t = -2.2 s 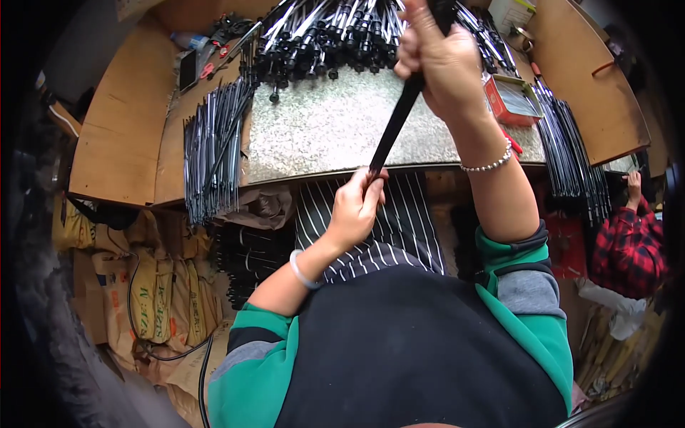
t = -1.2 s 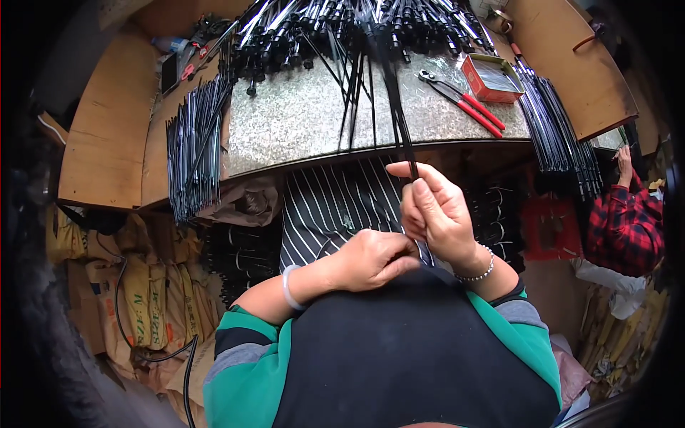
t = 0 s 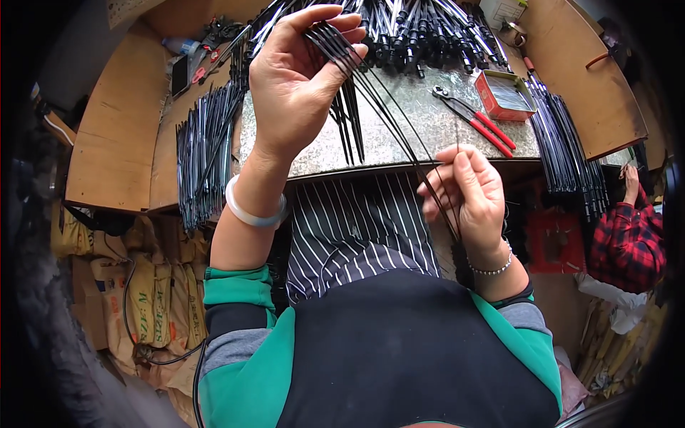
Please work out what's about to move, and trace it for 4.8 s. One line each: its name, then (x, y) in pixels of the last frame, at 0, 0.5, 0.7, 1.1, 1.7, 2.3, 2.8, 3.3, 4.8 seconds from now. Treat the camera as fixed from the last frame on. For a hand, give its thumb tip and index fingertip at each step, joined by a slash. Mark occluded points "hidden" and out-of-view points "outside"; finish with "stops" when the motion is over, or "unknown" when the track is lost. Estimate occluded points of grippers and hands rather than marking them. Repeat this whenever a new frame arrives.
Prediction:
bundle of black umbrella ribs: (385, 116) (385, 101) (382, 101) (385, 104) (376, 105) (372, 112) (418, 57) (397, 62) (436, 75)
left hand: (352, 48)/(341, 9) (352, 58)/(342, 19) (344, 60)/(330, 23) (345, 61)/(322, 34) (325, 46)/(305, 10) (383, 66)/outside (225, 137)/(216, 129) (259, 108)/(261, 105) (372, 87)/(373, 105)
right hand: (463, 152)/(438, 153) (435, 165)/(410, 166) (431, 168)/(415, 170) (435, 161)/(419, 160) (468, 131)/(457, 136) (419, 205)/(392, 191) (466, 121)/(440, 101) (426, 113)/(407, 96) (497, 114)/(483, 117)

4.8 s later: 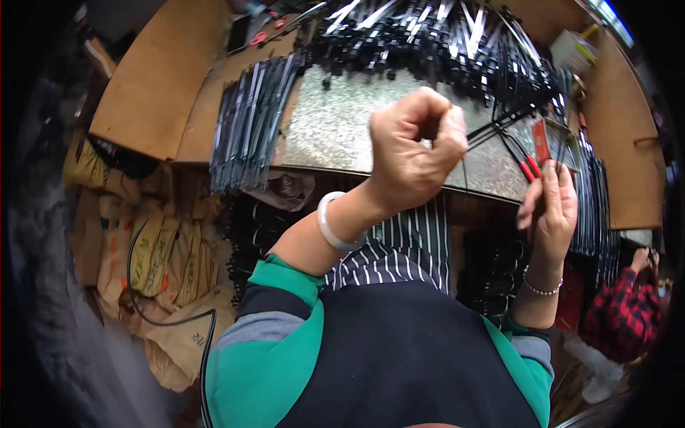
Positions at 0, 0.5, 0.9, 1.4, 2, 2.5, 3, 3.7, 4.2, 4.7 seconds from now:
bundle of black umbrella ribs: (514, 118) (520, 133) (467, 157) (458, 159) stops
left hand: (460, 113)/(455, 131) (417, 55)/(417, 57) (493, 115)/(497, 123) (463, 156)/(478, 144) (459, 174)/(484, 172) (449, 167)/(486, 173) (457, 169)/(491, 175) (462, 173)/(490, 178) stops
right hand: (552, 169)/(538, 167) (547, 184)/(516, 159) (463, 223)/(457, 221) (458, 151)/(461, 137) (447, 162)/(439, 137) (550, 143)/(550, 140) (498, 181)/(499, 168) (490, 180)/(491, 166) (499, 186)/(490, 165) (493, 186)/(486, 168)

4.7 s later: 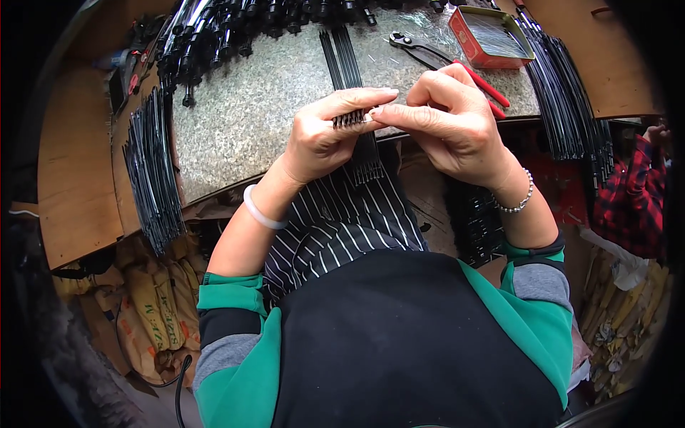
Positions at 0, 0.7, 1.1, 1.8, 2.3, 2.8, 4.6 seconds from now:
bundle of black umbrella ribs: (352, 109) (354, 109) (356, 110) (358, 111) (360, 111) (361, 112) (330, 125)
thin silver wire: (362, 116) (355, 121) (355, 125) (349, 127) (352, 130) (357, 152) (360, 159)
left hand: (367, 121)/(397, 118) (377, 129)/(396, 119) (380, 131)/(394, 121) (380, 131)/(391, 118) (373, 136)/(381, 125) (358, 145)/(361, 106) (348, 176)/(378, 116)
right hand: (407, 128)/(379, 113) (402, 130)/(374, 115) (402, 130)/(370, 115) (397, 131)/(367, 118) (384, 134)/(359, 117) (373, 148)/(379, 130) (429, 165)/(426, 168)

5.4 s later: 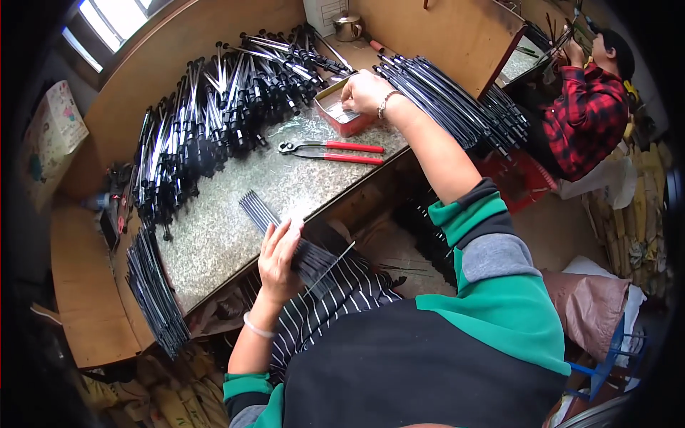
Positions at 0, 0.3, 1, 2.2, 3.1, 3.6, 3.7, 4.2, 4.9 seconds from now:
bundle of black umbrella ribs: (289, 242) (264, 287) (260, 292) (259, 291) (261, 293) (264, 294) (265, 294) (266, 295) (313, 208)
thin silver wire: (331, 267) (262, 352) (242, 367) (239, 366) (239, 367) (244, 369) (243, 368) (242, 368) (308, 166)
thin silver wire: hidden hidden (295, 215) (288, 217) (286, 221) (287, 222) (288, 222) (279, 219) (308, 257)
left hand: (309, 257)/(297, 229) (303, 311)/(263, 261) (283, 326)/(274, 283) (280, 327)/(273, 289) (281, 328)/(277, 294) (283, 330)/(280, 297) (283, 329)/(281, 297) (282, 335)/(278, 298) (196, 117)/(187, 115)
right hand: (346, 96)/(347, 90) (354, 99)/(356, 95) (321, 217)/(308, 210) (315, 221)/(301, 215) (315, 225)/(296, 219) (312, 225)/(296, 218) (311, 225)/(296, 218) (314, 236)/(286, 217) (306, 229)/(293, 226)

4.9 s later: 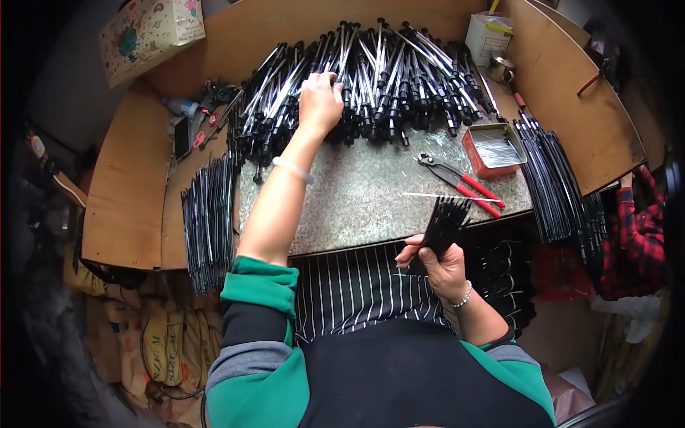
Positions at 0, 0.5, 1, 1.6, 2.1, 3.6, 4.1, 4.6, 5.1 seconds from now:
bundle of black umbrella ribs: (439, 235) (447, 234) (421, 229) (412, 231) (390, 224) (393, 227) (391, 230) (388, 228) (384, 233)
thin silver wire: (452, 197) (455, 192) (418, 182) (405, 182) (378, 177) (407, 187) (400, 190) (392, 191) (391, 195)
thin silver wire: (412, 275) (416, 286) (401, 284) (389, 292) hidden hidden hidden hidden (405, 292)
metal umbrella shaft with black cap: hidden (339, 41) (311, 200) (344, 244) (358, 240) (380, 235) (382, 236) (374, 230) (377, 236)
left hand: (346, 86)/(337, 78) (348, 80)/(349, 78) (284, 145)/(292, 101) (332, 197)/(337, 156) (349, 200)/(340, 160) (370, 193)/(369, 169) (364, 198)/(369, 175) (376, 205)/(378, 176) (364, 205)/(368, 180)
right hand: (425, 250)/(410, 241) (432, 248)/(425, 241) (410, 248)/(398, 241) (403, 251)/(388, 249) (379, 248)/(370, 249) (383, 234)/(387, 217) (397, 229)/(382, 209) (379, 237)/(391, 213) (395, 230)/(398, 218)

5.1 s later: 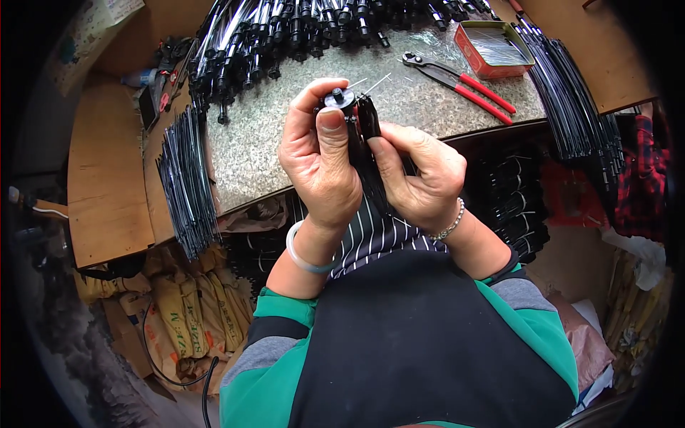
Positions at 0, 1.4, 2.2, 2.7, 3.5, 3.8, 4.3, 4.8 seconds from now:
bundle of black umbrella ribs: (362, 144) (361, 152) (352, 182) (300, 159) (301, 144) (306, 156) (302, 160) (309, 161)
thin silver wire: (362, 92) (362, 98) (371, 170) (318, 141) (315, 122) (324, 141) (321, 144) (328, 147)
thin silver wire: (402, 221) (401, 204) hidden hidden hidden hidden hidden hidden
metal umbrella shaft with black cap: (351, 150) (359, 152) (353, 177) (298, 152) (299, 137) (306, 149) (300, 153) (307, 155)
red-handled pincers: (458, 83) (458, 83) (458, 83) (460, 84) (431, 145) (435, 189) (426, 197) (430, 199)
left hand: (324, 110)/(328, 79) (294, 115)/(348, 78) (385, 152)/(377, 122) (330, 126)/(329, 113) (329, 115)/(326, 101) (336, 128)/(338, 114) (342, 137)/(342, 116) (348, 141)/(349, 119)
right hand: (377, 140)/(379, 122) (374, 139)/(372, 133) (375, 172)/(388, 159) (469, 101)/(479, 93) (454, 185)/(455, 157) (462, 227)/(467, 192) (452, 239)/(433, 204) (450, 229)/(434, 192)

